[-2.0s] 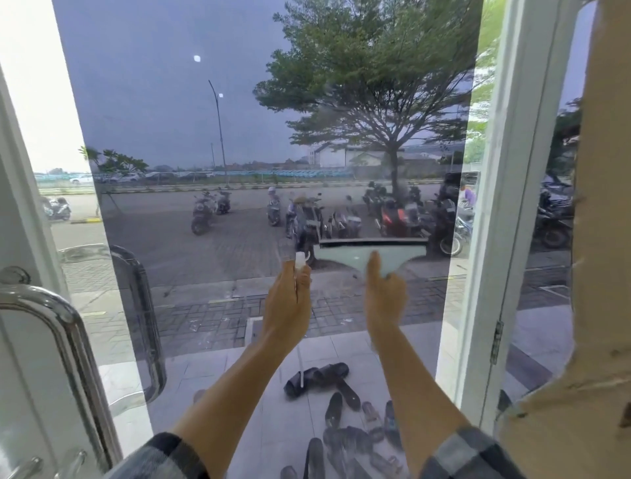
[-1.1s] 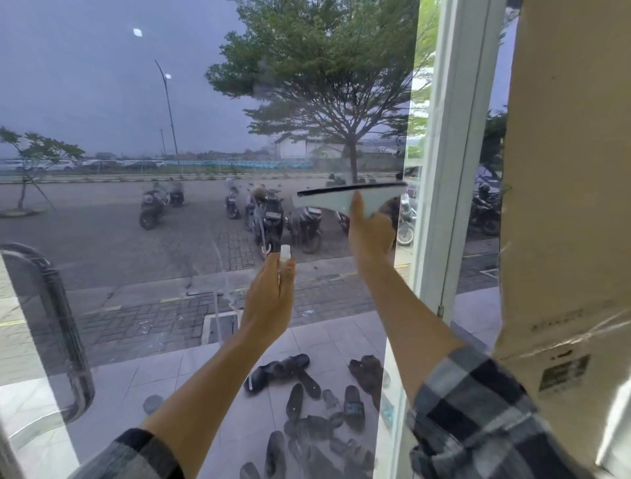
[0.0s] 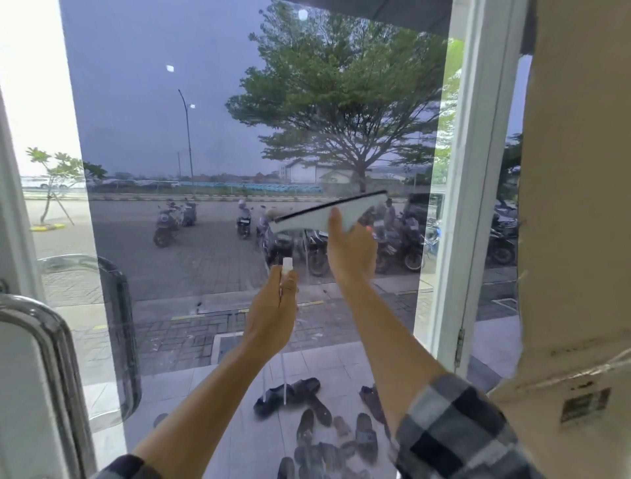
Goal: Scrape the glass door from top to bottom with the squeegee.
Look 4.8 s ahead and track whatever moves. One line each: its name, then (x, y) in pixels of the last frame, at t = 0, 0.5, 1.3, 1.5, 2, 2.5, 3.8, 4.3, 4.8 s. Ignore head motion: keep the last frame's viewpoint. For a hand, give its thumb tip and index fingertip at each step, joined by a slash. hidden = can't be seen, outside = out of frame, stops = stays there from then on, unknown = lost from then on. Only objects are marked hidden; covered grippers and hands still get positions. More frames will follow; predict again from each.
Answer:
pale green squeegee with black blade: (332, 214) (326, 290) (291, 148) (297, 176) (296, 305) (221, 201) (181, 299) (228, 295) (228, 295)
small white spray bottle: (287, 269) (275, 279) (240, 242) (253, 225) (241, 269) (184, 276) hidden (139, 296) hidden
left hand: (292, 272)/(296, 288) (282, 281)/(286, 295) (243, 239)/(250, 259) (255, 224)/(261, 239) (242, 268)/(248, 289) (181, 275)/(193, 292) (89, 284)/(120, 326) (143, 274)/(148, 317) (165, 292)/(172, 330)
right hand: (336, 206)/(338, 234) (322, 287)/(319, 313) (286, 140)/(297, 174) (292, 171)/(302, 203) (287, 306)/(286, 327) (213, 196)/(235, 212) (166, 313)/(195, 329) (219, 302)/(242, 318) (218, 302)/(240, 320)

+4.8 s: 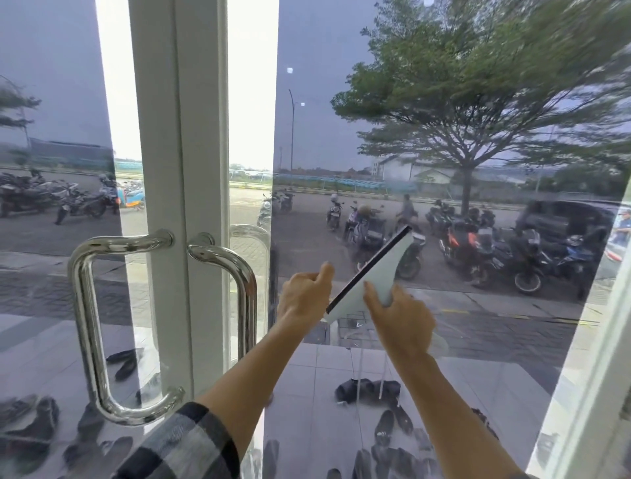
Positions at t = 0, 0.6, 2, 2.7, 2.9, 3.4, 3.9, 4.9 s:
pale green squeegee with black blade: (377, 278) (276, 252) (455, 280) (519, 372) (508, 397) (421, 360) (275, 332) (407, 349)
left hand: (328, 265)/(328, 299) (274, 265)/(274, 315) (398, 289)/(402, 336) (459, 329)/(454, 378) (450, 338)/(452, 390) (382, 329)/(391, 381) (267, 315)/(283, 358) (398, 333)/(400, 375)
right hand: (369, 283)/(384, 304) (270, 263)/(297, 271) (449, 284)/(470, 306) (519, 365)/(515, 393) (512, 391)/(507, 417) (413, 372)/(436, 388) (280, 341)/(295, 344) (404, 361)/(431, 374)

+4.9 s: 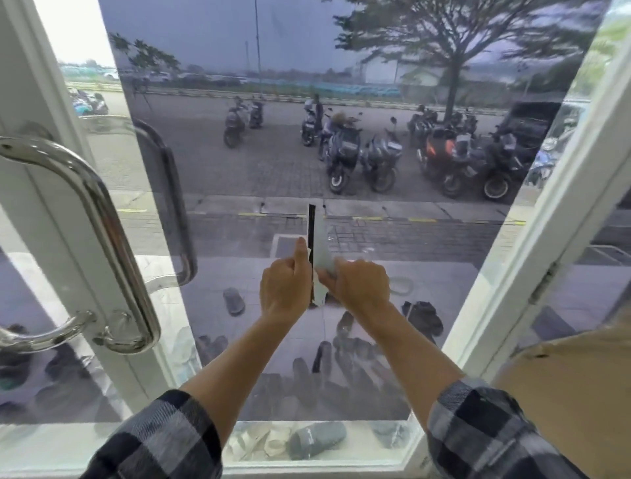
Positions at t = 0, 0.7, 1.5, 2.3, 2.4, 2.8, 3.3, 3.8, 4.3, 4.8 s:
pale green squeegee with black blade: (320, 255) (330, 259) (431, 290) (413, 331) (379, 329) (308, 315) (304, 331) (338, 327) (400, 338) (465, 365)
left hand: (300, 239)/(307, 282) (304, 248)/(316, 294) (390, 279)/(395, 322) (357, 300)/(360, 347) (324, 301)/(328, 352) (218, 284)/(225, 320) (201, 283)/(214, 317) (277, 304)/(280, 340) (353, 310)/(344, 341) (433, 326)/(424, 356)
right hand: (315, 268)/(344, 278) (327, 269)/(351, 281) (425, 293)/(439, 313) (410, 327)/(412, 346) (375, 330)/(381, 347) (302, 317)/(314, 329) (296, 333)/(317, 337) (331, 333)/(345, 349) (396, 343)/(403, 361) (459, 367)/(467, 397)

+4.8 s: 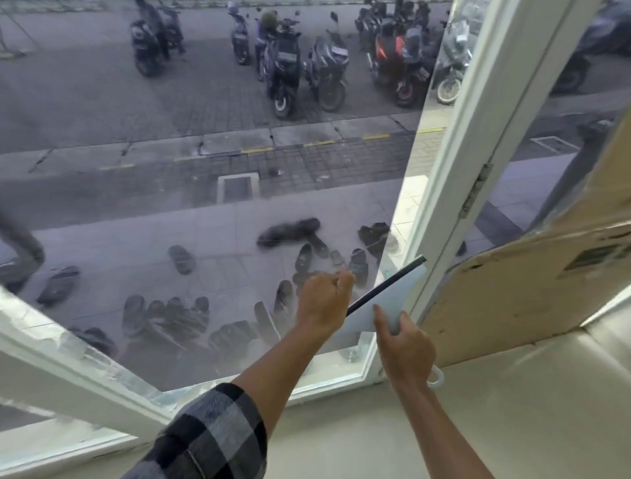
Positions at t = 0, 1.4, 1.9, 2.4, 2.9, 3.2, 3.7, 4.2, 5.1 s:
pale green squeegee with black blade: (388, 301) (43, 310) (91, 280) (257, 258) (366, 252) (366, 278) (348, 308) (342, 327) (334, 322)
small white spray bottle: hidden outside (19, 337) (198, 310) (300, 302) (301, 322) (291, 345) (283, 376) (281, 369)
left hand: (348, 267)/(341, 303) outside (30, 315)/(36, 362) (210, 291)/(214, 329) (311, 290)/(304, 322) (312, 312)/(308, 342) (301, 345)/(297, 355) (293, 367)/(293, 394) (291, 363)/(287, 381)
right hand: (381, 305)/(392, 333) (41, 333)/(84, 320) (93, 297)/(126, 294) (263, 274)/(287, 279) (358, 262)/(377, 279) (359, 281)/(360, 293) (347, 311)/(345, 316) (347, 325)/(345, 338) (335, 323)/(337, 328)

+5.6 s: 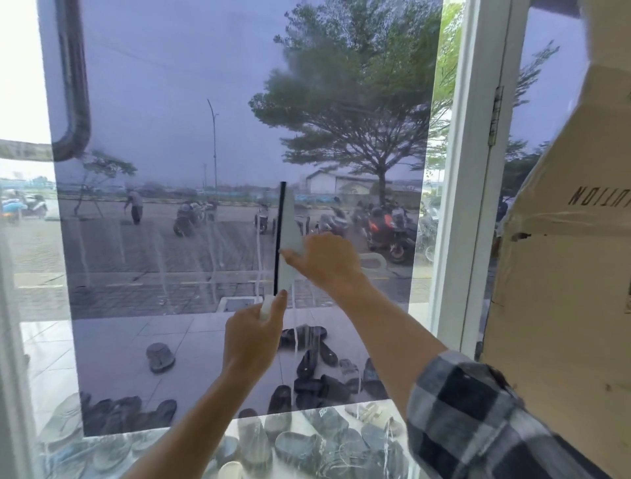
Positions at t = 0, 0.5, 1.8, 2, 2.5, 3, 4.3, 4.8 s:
pale green squeegee with black blade: (291, 240) (386, 276) (196, 327) (222, 361) (245, 288) (279, 297) (6, 229) (102, 216)
small white spray bottle: (267, 306) (306, 326) (87, 339) (98, 341) hidden hidden hidden (60, 268)
left hand: (286, 287)/(270, 334) (321, 309)/(312, 355) (108, 321)/(98, 372) (114, 320)/(107, 374) (163, 250)/(156, 300) (218, 239)/(211, 276) outside/(5, 310) (45, 265)/(76, 297)
right hand: (283, 245)/(314, 254) (384, 267)/(391, 298) (195, 319)/(178, 350) (211, 355)/(217, 388) (230, 293)/(257, 319) (268, 300)/(291, 330) outside/(43, 237) (97, 221)/(133, 234)

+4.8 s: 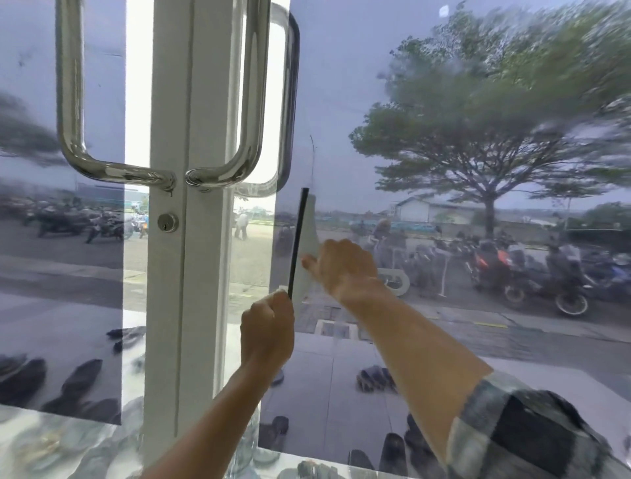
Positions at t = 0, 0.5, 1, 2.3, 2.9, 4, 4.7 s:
pale green squeegee with black blade: (307, 247) (464, 288) (459, 288) (246, 330) (354, 344) (529, 433) (539, 348)
small white spray bottle: (282, 292) (356, 297) (382, 294) hidden hidden hidden hidden
left hand: (279, 290)/(286, 319) (355, 289)/(372, 315) (382, 289)/(393, 311) (228, 355)/(247, 380) (344, 365)/(359, 395) (451, 384)/(464, 421) (468, 384)/(479, 419)
right hand: (304, 251)/(327, 264) (458, 286)/(489, 315) (456, 286)/(476, 314) (257, 341)/(265, 339) (357, 364)/(367, 381) (524, 435)/(539, 475) (533, 344)/(537, 381)

